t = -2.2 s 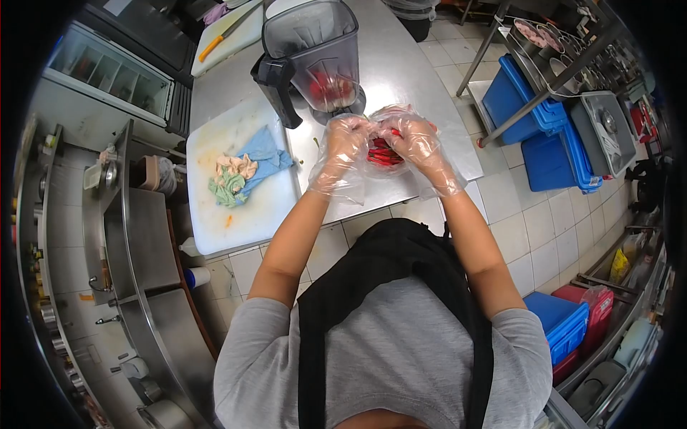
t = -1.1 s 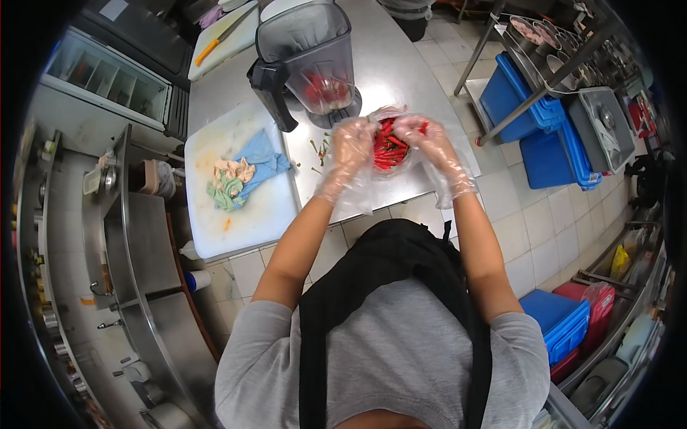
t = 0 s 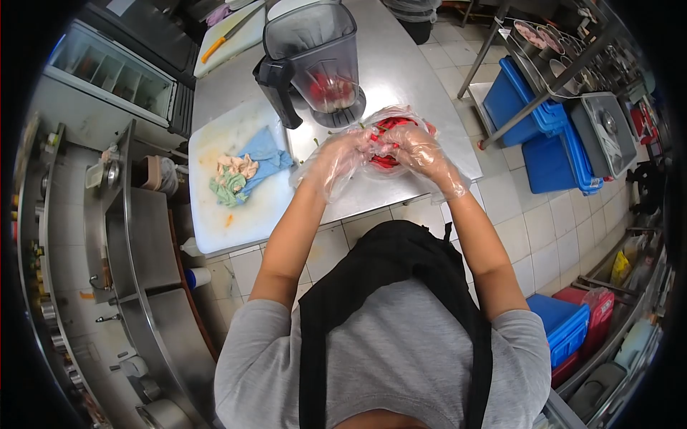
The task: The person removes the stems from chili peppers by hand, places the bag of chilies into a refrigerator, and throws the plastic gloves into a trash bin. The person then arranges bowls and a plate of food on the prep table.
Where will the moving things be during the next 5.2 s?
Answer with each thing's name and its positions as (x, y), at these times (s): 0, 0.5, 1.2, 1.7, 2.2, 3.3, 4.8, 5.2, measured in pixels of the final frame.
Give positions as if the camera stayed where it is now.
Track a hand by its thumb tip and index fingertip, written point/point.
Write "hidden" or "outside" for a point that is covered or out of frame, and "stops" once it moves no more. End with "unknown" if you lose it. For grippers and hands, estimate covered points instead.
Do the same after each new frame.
long red chili pepper: (378, 139) (372, 145) (374, 153) (380, 162) (386, 167) (325, 201) stops
left hand: (368, 132)/(369, 136) (364, 140)/(368, 139) (361, 147)/(359, 146) (353, 150)/(355, 152) (330, 145)/(330, 145) (316, 177)/(317, 169) (318, 150)/(317, 149) (308, 156)/(308, 151)
right hand: (386, 149)/(384, 141) (379, 157)/(380, 150) (369, 145)/(373, 149) (365, 152)/(365, 161) (377, 150)/(370, 164) (380, 157)/(382, 149) (338, 184)/(336, 182) (370, 148)/(362, 143)

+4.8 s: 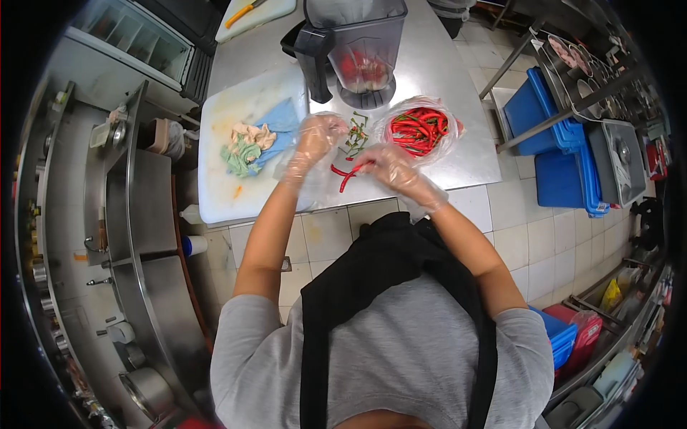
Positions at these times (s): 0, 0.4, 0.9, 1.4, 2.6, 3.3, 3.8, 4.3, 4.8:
left hand: (343, 129)/(342, 128) (333, 134)/(333, 129) (331, 172)/(340, 158) (347, 180)/(350, 166) (418, 131)/(422, 118) (350, 127)/(359, 125) (344, 134)/(341, 127) (392, 139)/(396, 130) (391, 136)/(389, 130)
right hand: (361, 168)/(359, 165) (399, 135)/(391, 129) (359, 149)/(351, 142) (374, 149)/(366, 146) (435, 113)/(434, 110) (390, 137)/(388, 137) (411, 129)/(409, 120) (417, 140)/(420, 132) (415, 133)/(420, 133)

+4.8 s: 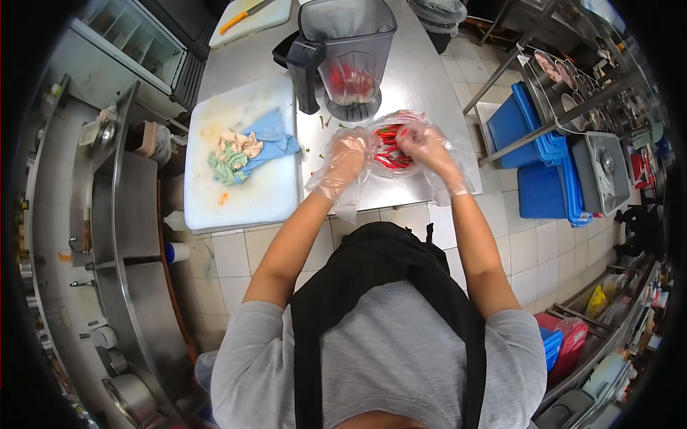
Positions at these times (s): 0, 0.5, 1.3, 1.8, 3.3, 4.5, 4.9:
left hand: (375, 149)/(373, 142) (395, 139)/(394, 130) (387, 146)/(391, 143) (396, 141)/(394, 147) (332, 131)/(332, 126) (380, 133)/(387, 125) (379, 113)/(393, 97)
right hand: (399, 146)/(404, 146) (415, 124)/(411, 125) (402, 143)/(400, 145) (401, 140)/(396, 140) (396, 144)/(391, 140) (422, 140)/(422, 129) (418, 135)/(405, 119)

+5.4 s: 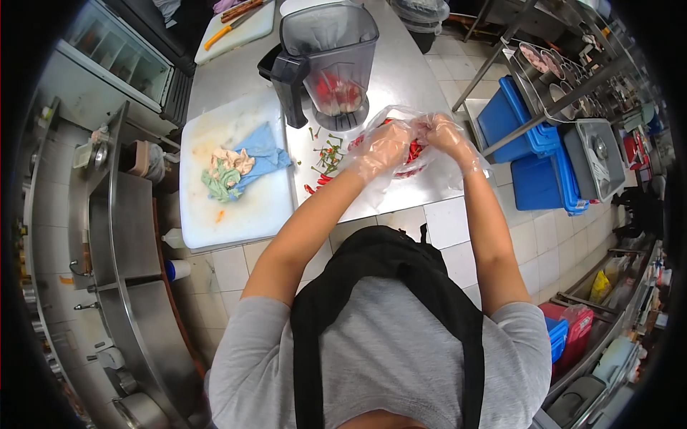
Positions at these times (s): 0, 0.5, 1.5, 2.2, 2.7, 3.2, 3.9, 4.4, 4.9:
small red chili pepper: hidden hidden hidden hidden (416, 133) (436, 110) (423, 135) (434, 123) (414, 129)
left hand: (403, 151)/(403, 144) (401, 141)/(401, 137) (411, 122)/(413, 122) (417, 145)/(415, 146) (403, 136)/(399, 131) (400, 123)/(403, 124) (333, 152)/(329, 149) (343, 140)/(344, 135) (391, 138)/(394, 129)
right hand: (422, 134)/(414, 124) (423, 144)/(420, 140) (432, 113)/(430, 109) (455, 111)/(443, 109) (413, 139)/(410, 132) (437, 108)/(430, 118) (422, 140)/(419, 132) (423, 129)/(425, 123) (411, 137)/(411, 127)

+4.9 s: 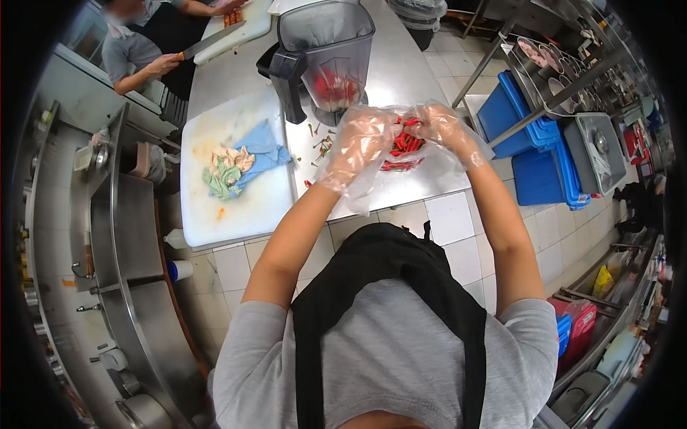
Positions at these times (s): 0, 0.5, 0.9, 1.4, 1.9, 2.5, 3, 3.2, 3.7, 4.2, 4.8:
small red chili pepper: (412, 122) (402, 125) (403, 127) (332, 174) hidden hidden hidden hidden hidden hidden hidden
left hand: (389, 131)/(392, 122) (382, 126)/(380, 124) (366, 120)/(366, 122) (336, 135)/(332, 133) (341, 153)/(339, 140) (345, 158)/(344, 149) (391, 140)/(393, 129) (390, 135)/(393, 122) (385, 126)/(388, 128) (363, 140)/(368, 136) (308, 137)/(305, 127)
right hand: (410, 130)/(409, 120) (397, 133)/(398, 128) (392, 136)/(386, 130) (329, 184)/(336, 172) (416, 137)/(413, 131) (422, 127)/(417, 120) (412, 135)/(407, 126) (405, 135)/(403, 124) (396, 129)/(395, 129) (378, 138)/(378, 137) (332, 168)/(330, 162)

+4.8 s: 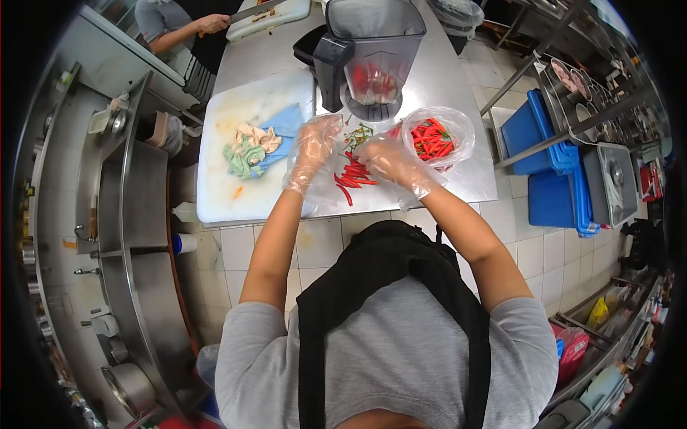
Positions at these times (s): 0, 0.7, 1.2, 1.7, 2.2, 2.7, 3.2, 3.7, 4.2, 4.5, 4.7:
left hand: (341, 127)/(339, 117) (372, 145)/(370, 140) (348, 138)/(349, 139) (357, 136)/(354, 132) (406, 135)/(409, 123) (362, 157)/(372, 149) (373, 146)/(373, 131) (396, 122)/(394, 117) (346, 138)/(349, 138) (355, 133)/(356, 131) (354, 136)/(357, 130)
right hand: (361, 162)/(360, 155) (383, 142)/(383, 136) (376, 155)/(373, 151) (444, 139)/(439, 131) (447, 146)/(445, 140) (446, 148)/(442, 141) (446, 144)/(444, 135) (409, 117)/(408, 117) (373, 153)/(367, 147) (372, 168)/(373, 153) (431, 138)/(434, 131)

